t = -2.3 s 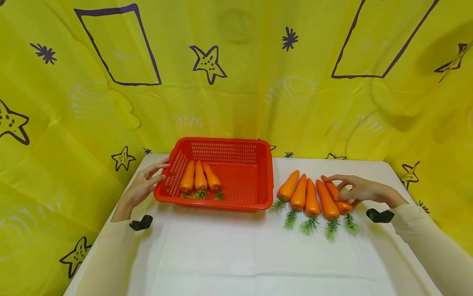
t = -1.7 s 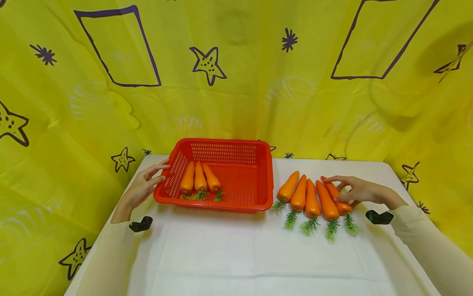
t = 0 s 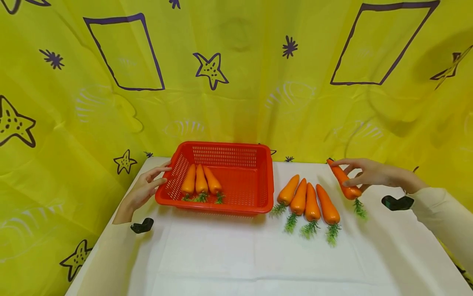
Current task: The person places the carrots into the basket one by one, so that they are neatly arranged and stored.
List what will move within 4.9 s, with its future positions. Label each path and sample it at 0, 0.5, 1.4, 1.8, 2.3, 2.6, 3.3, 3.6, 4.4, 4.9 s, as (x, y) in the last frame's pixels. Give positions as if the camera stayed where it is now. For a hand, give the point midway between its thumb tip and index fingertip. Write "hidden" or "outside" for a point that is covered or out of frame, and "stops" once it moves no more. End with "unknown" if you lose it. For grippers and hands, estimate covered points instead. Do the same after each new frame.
orange toy carrot with green leaves: (345, 181) (346, 175) (298, 159) (272, 158) (243, 165) (233, 170) (223, 178) stops
right hand: (342, 176) (343, 169) (296, 154) (268, 152) (239, 161) (229, 165) (220, 173) (219, 176) (219, 175) (225, 168)

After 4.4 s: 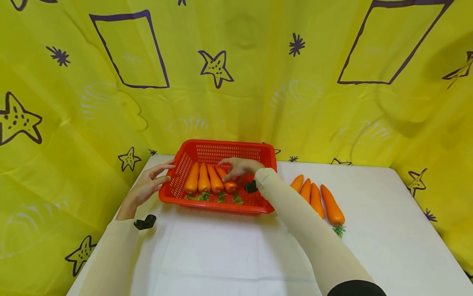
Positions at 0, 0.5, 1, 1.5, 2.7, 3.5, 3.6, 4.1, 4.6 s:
orange toy carrot with green leaves: (332, 206) (332, 206) (332, 206) (332, 206) (332, 206) (332, 206) (332, 206) (338, 213) (340, 217)
right hand: (222, 174) (229, 168) (249, 160) (289, 163) (332, 189) (330, 199) stops

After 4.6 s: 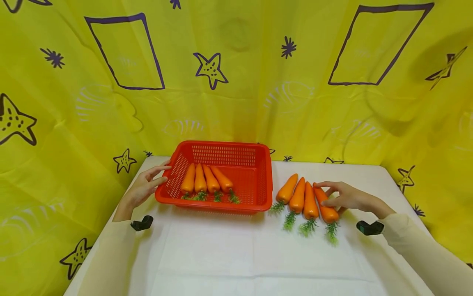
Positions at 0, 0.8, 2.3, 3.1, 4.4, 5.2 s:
orange toy carrot with green leaves: (326, 205) (332, 176) (275, 154) (239, 164) (234, 180) (234, 179)
right hand: (323, 196) (331, 170) (272, 148) (236, 158) (230, 175) (229, 174)

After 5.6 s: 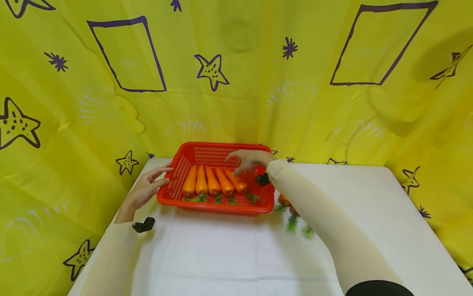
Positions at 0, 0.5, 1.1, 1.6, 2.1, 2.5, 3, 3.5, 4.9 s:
orange toy carrot with green leaves: (312, 203) (312, 203) (312, 203) (312, 203) (312, 203) (312, 203) (312, 203) (314, 202) (324, 194)
right hand: (232, 169) (247, 157) (291, 161) (319, 167) (319, 175) (316, 187) (312, 194) (311, 195) (322, 187)

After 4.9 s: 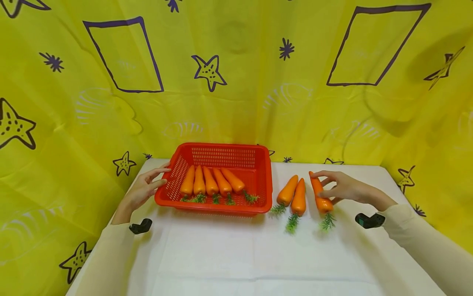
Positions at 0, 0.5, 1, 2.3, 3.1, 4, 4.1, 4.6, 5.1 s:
orange toy carrot with green leaves: (320, 193) (309, 180) (271, 165) (196, 174) (192, 177) stops
right hand: (319, 187) (307, 172) (268, 157) (194, 166) (191, 169) (205, 164) (210, 162) (247, 159) (289, 166)

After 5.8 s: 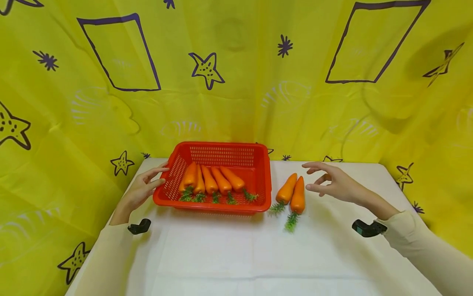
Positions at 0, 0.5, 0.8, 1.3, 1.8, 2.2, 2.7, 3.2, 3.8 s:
orange toy carrot with green leaves: (298, 196) (298, 196) (298, 196) (299, 195) (298, 196) (300, 197) (305, 193) (312, 183) (294, 170)
right hand: (309, 178) (303, 184) (299, 188) (297, 191) (297, 191) (298, 192) (303, 188) (310, 177) (293, 165)

